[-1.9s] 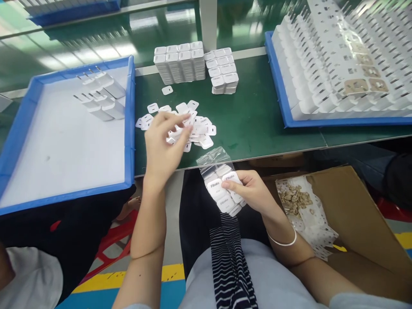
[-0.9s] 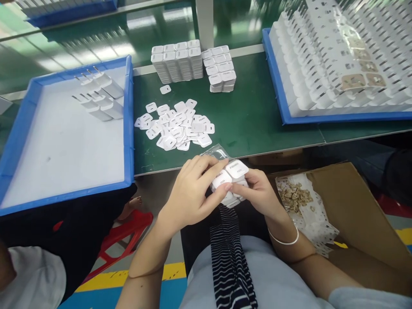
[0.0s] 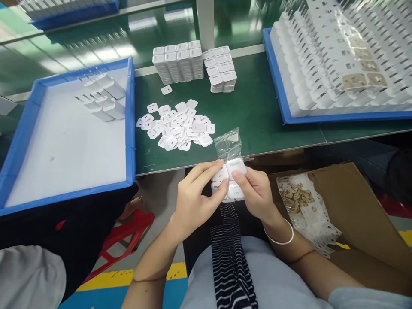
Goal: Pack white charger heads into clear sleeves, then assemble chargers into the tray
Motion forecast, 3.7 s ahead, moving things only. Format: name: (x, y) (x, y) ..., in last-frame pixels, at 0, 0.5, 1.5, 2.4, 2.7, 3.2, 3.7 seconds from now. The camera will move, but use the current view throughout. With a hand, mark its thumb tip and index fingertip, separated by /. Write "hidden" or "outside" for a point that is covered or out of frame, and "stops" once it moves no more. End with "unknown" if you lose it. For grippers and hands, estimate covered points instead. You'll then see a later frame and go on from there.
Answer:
clear sleeve with white charger caps: (229, 174) (233, 175) (228, 183) (229, 191) (228, 195) (229, 199) (228, 202)
left hand: (224, 181)/(228, 165) (220, 173)/(226, 166) (225, 173)/(234, 164) (231, 186)/(240, 162) (231, 196)/(240, 180) (237, 199)/(236, 185) (229, 180)/(236, 182)
right hand: (233, 174)/(234, 188) (233, 174)/(234, 189) (220, 189)/(226, 188) (222, 188)/(234, 196) (221, 195)/(240, 200) (224, 189)/(234, 203) (222, 194)/(231, 205)

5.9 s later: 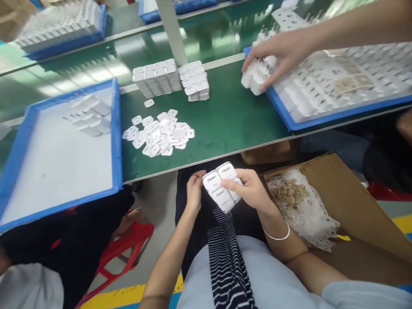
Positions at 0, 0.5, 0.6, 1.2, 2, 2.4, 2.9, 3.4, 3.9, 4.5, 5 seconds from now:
clear sleeve with white charger caps: (223, 186) (202, 196) (202, 197) (208, 194) (213, 190) (208, 184) (210, 193) (208, 191) (210, 185) (210, 188) (209, 189)
left hand: (195, 179)/(203, 177) (198, 198)/(198, 177) (198, 199)/(199, 180) (203, 190)/(206, 179) (143, 135)/(149, 130) (176, 151)/(177, 134) (203, 179)/(210, 169) (195, 168)/(203, 169) (146, 131)/(148, 122) (199, 173)/(208, 164) (199, 176)/(202, 166)
right hand: (218, 185)/(218, 187) (198, 200)/(199, 200) (199, 200)/(199, 200) (202, 195)/(202, 196) (212, 191)/(209, 189) (211, 191)/(208, 188) (203, 190)/(206, 193) (205, 191)/(207, 194) (212, 189)/(210, 187) (210, 191)/(208, 190) (209, 191)/(209, 192)

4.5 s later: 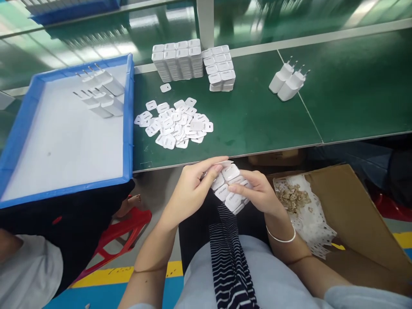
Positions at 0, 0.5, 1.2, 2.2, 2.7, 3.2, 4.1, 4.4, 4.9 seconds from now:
clear sleeve with white charger caps: (230, 187) (229, 189) (227, 192) (224, 194) (230, 189) (225, 186) (231, 180) (230, 181) (228, 190)
small white charger cap: hidden hidden (212, 178) (171, 144) (214, 171) (193, 156) hidden hidden hidden
left hand: (222, 171)/(231, 162) (222, 173)/(226, 163) (218, 185)/(221, 171) (171, 139)/(182, 144) (212, 166)/(219, 164) (184, 150)/(188, 146) (219, 173)/(229, 162) (211, 177)/(220, 163) (218, 185)/(226, 185)
right hand: (229, 191)/(226, 189) (227, 190)/(226, 191) (221, 189)/(218, 187) (223, 193)/(223, 199) (227, 188)/(224, 191) (225, 188)/(224, 194) (229, 186)/(227, 183) (228, 181)/(226, 185) (225, 186)/(222, 195)

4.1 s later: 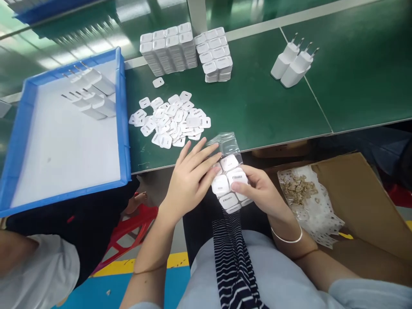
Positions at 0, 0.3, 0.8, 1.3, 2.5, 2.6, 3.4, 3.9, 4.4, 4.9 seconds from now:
clear sleeve with white charger caps: (230, 179) (229, 180) (228, 189) (226, 188) (231, 201) (233, 201) (236, 187) (282, 215) (262, 186) (221, 196)
left hand: (218, 172)/(228, 159) (209, 177)/(217, 162) (217, 184)/(225, 184) (160, 116)/(161, 108) (228, 187)/(234, 179) (227, 185)/(233, 181) (172, 125)/(164, 105) (292, 178)/(290, 172) (255, 171)/(253, 171) (210, 192)/(206, 173)
right hand: (228, 185)/(226, 181) (227, 180)/(225, 184) (224, 185)/(222, 195) (223, 184)/(224, 192) (221, 194)/(228, 197) (222, 196)/(227, 196) (231, 187)/(232, 184) (290, 218)/(275, 208) (256, 182)/(257, 176) (217, 203)/(214, 196)

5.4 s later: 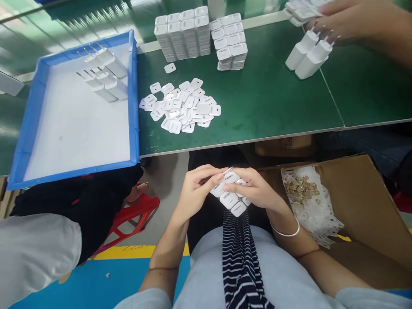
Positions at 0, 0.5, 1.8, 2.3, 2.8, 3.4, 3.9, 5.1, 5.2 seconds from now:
clear sleeve with white charger caps: (232, 191) (233, 188) (252, 175) (244, 172) (242, 178) (245, 183) (242, 179) (243, 173) (241, 176)
left hand: (224, 176)/(231, 172) (223, 168)/(227, 171) (196, 98)/(185, 105) (237, 158)/(241, 142) (237, 175)/(241, 154) (242, 173)/(244, 167) (241, 170)/(239, 163) (232, 157)/(241, 140) (231, 162)/(241, 150)
right hand: (223, 187)/(221, 187) (226, 186)/(224, 184) (250, 175)/(243, 167) (237, 183)/(234, 168) (235, 179)/(237, 180) (238, 180)/(239, 181) (233, 175)/(234, 177) (235, 173)/(233, 167) (235, 179)/(233, 169)

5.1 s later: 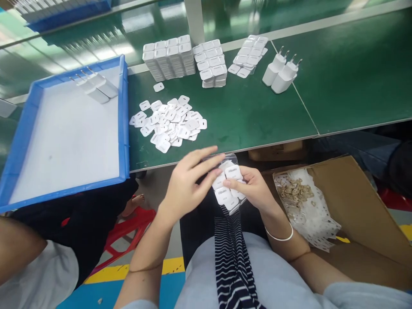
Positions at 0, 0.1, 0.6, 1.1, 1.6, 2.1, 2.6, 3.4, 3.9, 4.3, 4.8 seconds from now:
clear sleeve with white charger caps: (229, 185) (228, 188) (226, 190) (229, 203) (226, 200) (231, 191) (226, 187) (229, 191) (225, 192) (234, 204) (229, 201)
left hand: (217, 170)/(224, 154) (218, 174)/(226, 163) (216, 188)/(223, 165) (226, 190)/(228, 181) (217, 170)/(219, 173) (168, 117)/(172, 113) (206, 131)/(198, 106) (224, 186)/(226, 165) (180, 166)/(196, 156) (225, 191)/(239, 169) (229, 196)/(231, 169)
right hand: (222, 185)/(221, 178) (222, 191)/(221, 181) (221, 192)/(224, 196) (220, 196)/(218, 199) (221, 198)/(223, 201) (229, 184)/(226, 184) (221, 182)/(219, 183) (228, 176)/(231, 191) (229, 179)/(231, 197) (229, 183)/(229, 198) (216, 195)/(222, 199)

